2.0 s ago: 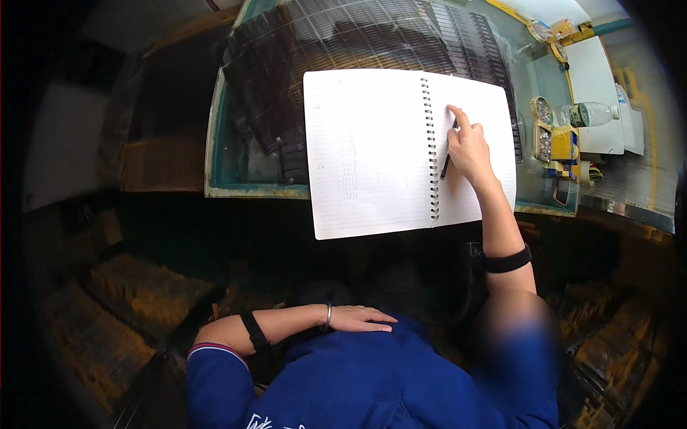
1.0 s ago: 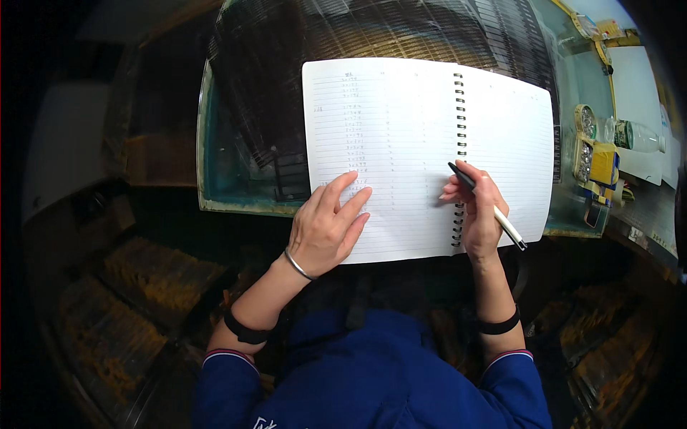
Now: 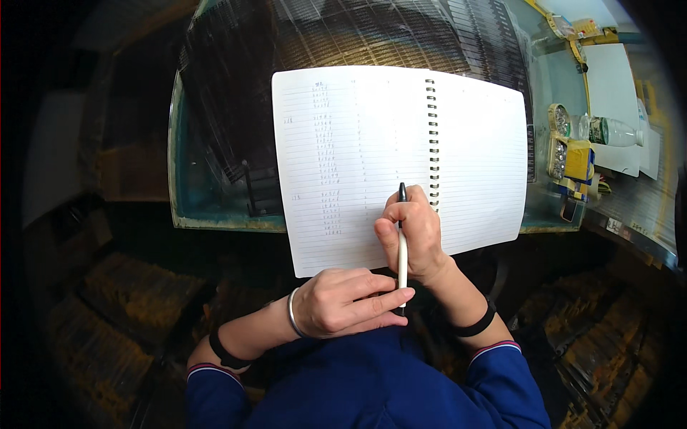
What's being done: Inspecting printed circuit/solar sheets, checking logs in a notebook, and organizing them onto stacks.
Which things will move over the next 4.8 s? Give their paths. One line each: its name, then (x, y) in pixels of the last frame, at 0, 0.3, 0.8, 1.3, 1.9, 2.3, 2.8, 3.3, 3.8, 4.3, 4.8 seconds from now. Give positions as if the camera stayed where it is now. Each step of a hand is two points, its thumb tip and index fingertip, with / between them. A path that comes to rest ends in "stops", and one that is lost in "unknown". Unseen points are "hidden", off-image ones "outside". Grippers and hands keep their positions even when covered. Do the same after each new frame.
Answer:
black and white pen: (403, 249) (411, 243) (439, 214) (444, 213) (445, 199) (440, 200) (439, 200) (445, 202) (516, 209) (499, 204) (496, 198)
left hand: (396, 322)/(409, 292) (394, 310)/(402, 287) (331, 217)/(333, 192) (332, 222)/(344, 191) (328, 220)/(344, 191) (330, 222)/(342, 193) (331, 221)/(344, 193) (329, 220)/(342, 192) (329, 221)/(341, 196) (329, 220)/(342, 196) (300, 236)/(298, 236)
right hand: (376, 218)/(391, 215) (385, 219)/(394, 210) (405, 189)/(409, 178) (409, 188)/(414, 181) (408, 178)/(411, 173) (406, 178)/(409, 174) (405, 177)/(410, 173) (414, 176)/(417, 174) (520, 208)/(528, 194) (494, 204)/(491, 196) (495, 198)/(490, 199)

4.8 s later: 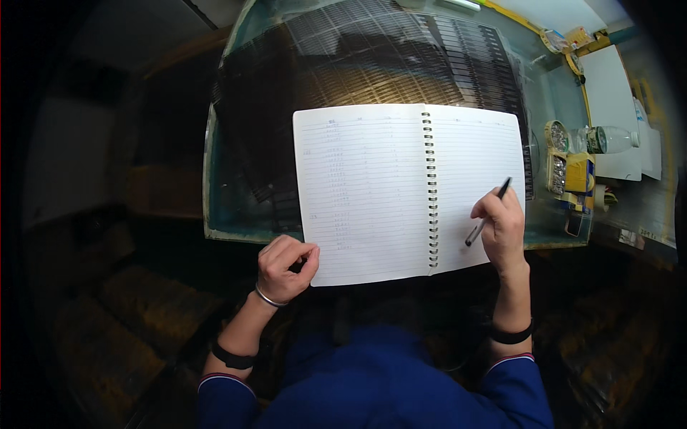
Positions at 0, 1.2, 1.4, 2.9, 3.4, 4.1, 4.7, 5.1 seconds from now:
spiral notebook: (422, 193) (480, 168) (483, 162) hidden hidden hidden hidden hidden
dark grid-printed film sheet: (335, 79) (335, 79) (335, 79) (335, 79) (322, 85) (295, 63) (209, 259) (193, 264)
left hand: (314, 249)/(312, 248) (360, 233)/(359, 199) (298, 181)/(280, 146) (245, 166)/(233, 155) (249, 165)/(242, 161) (241, 159)/(241, 153) (229, 354)/(214, 339) (266, 398)/(262, 386)
right hand: (488, 213)/(482, 214) (487, 256)/(486, 242) (503, 243)/(490, 233) unknown

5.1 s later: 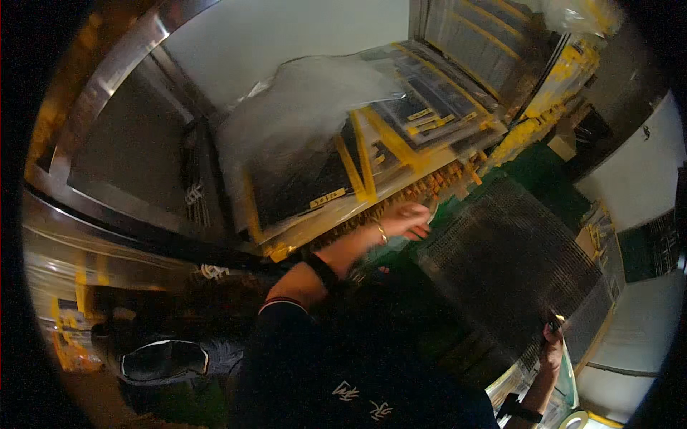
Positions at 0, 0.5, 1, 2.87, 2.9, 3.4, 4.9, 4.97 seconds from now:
dark grid-printed film sheet: (510, 263) (497, 256) (501, 284) (501, 281) (503, 280) (520, 288) (359, 408) (359, 405)
yellow-edged plastic sleeve: (298, 182) (298, 182) (293, 157) (280, 154) (285, 148) (439, 148) (488, 393) (489, 395)
left hand: (426, 221)/(424, 215) (355, 216)/(363, 192) (317, 163)/(322, 154) (298, 175)/(298, 170) (291, 167)/(292, 162) (413, 131)/(409, 125) (453, 354)/(455, 353) (453, 360)/(456, 357)
right hand: (546, 334)/(548, 320) (535, 311)/(540, 299) (533, 341)/(531, 333) (531, 340)/(534, 329) (532, 338)/(535, 327) (542, 348)/(543, 338) (278, 425)/outside (279, 422)/(288, 426)

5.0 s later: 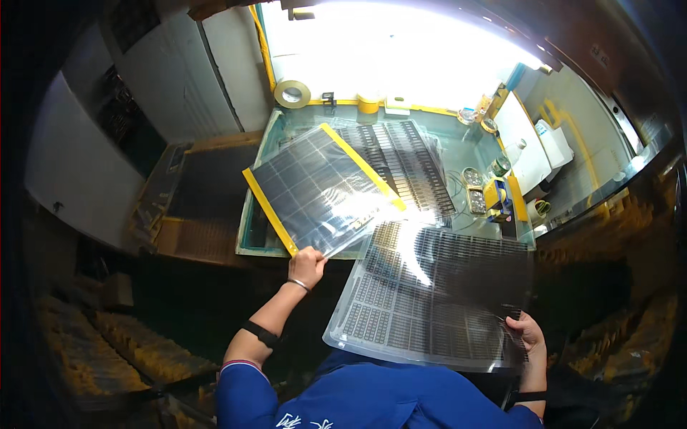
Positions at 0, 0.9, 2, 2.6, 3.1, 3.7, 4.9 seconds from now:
dark grid-printed film sheet: (433, 295) (415, 260) (364, 238) (335, 223) (254, 268) (212, 342) outside
yellow-edged plastic sleeve: (322, 190) (317, 189) (351, 228) (330, 221) (250, 275) (211, 345) outside
left hand: (324, 261)/(319, 261) (315, 261)/(314, 258) (398, 259)/(402, 256) (399, 251)/(407, 247) (308, 295)/(296, 284) outside outside
right hand: (510, 318)/(506, 307) (467, 297)/(466, 287) (420, 263)/(409, 271) (383, 252)/(374, 253) (322, 249)/(313, 246) (231, 304)/(225, 306) outside

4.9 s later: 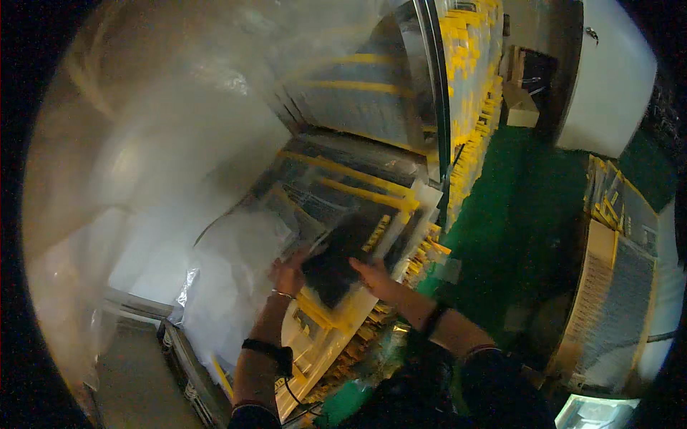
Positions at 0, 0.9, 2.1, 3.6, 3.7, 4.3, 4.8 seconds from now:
yellow-edged plastic sleeve: (346, 255) (319, 246) hidden hidden hidden hidden hidden
clear speckled film sheet: (612, 319) (612, 319) (612, 319) (612, 319) (612, 319) (616, 307) (678, 254)
left hand: (295, 266)/(303, 250) (339, 292)/(338, 281) (547, 296)/(553, 285) (555, 261)/(556, 251) (556, 266)/(555, 256) (573, 302)/(570, 304) (672, 201)/(672, 203)
right hand: (350, 267)/(357, 255) (522, 326)/(520, 320) outside outside outside outside (614, 391)/(620, 386)

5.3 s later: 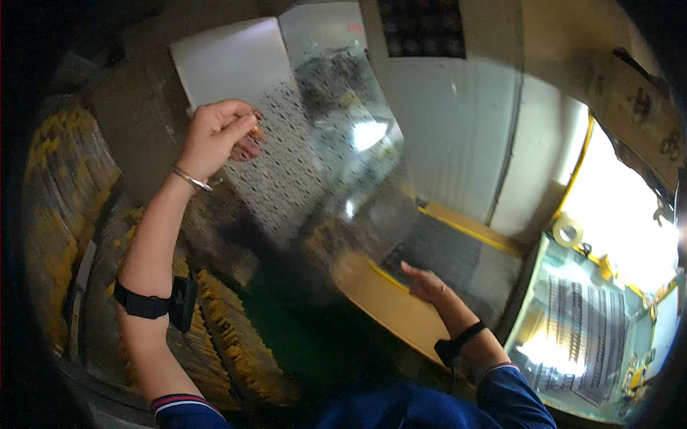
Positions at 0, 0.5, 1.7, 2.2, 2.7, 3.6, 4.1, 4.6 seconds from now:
clear speckled film sheet: (322, 145) (240, 185) (259, 166) (266, 143) (307, 125) (353, 77) (361, 69) (365, 64)
left hand: (252, 119)/(257, 122) (190, 162)/(196, 162) (262, 233)/(264, 235) (276, 198)/(278, 198) (298, 163)/(300, 165) (336, 89)/(337, 89) (321, 70)/(321, 71) (328, 64)/(328, 64)
right hand: (407, 264)/(410, 271) (406, 252)/(402, 256) (339, 203)/(343, 203) (332, 192)/(340, 192) (349, 173)/(352, 169) (377, 77)/(382, 75) (389, 58)/(393, 56) (395, 53)/(398, 51)

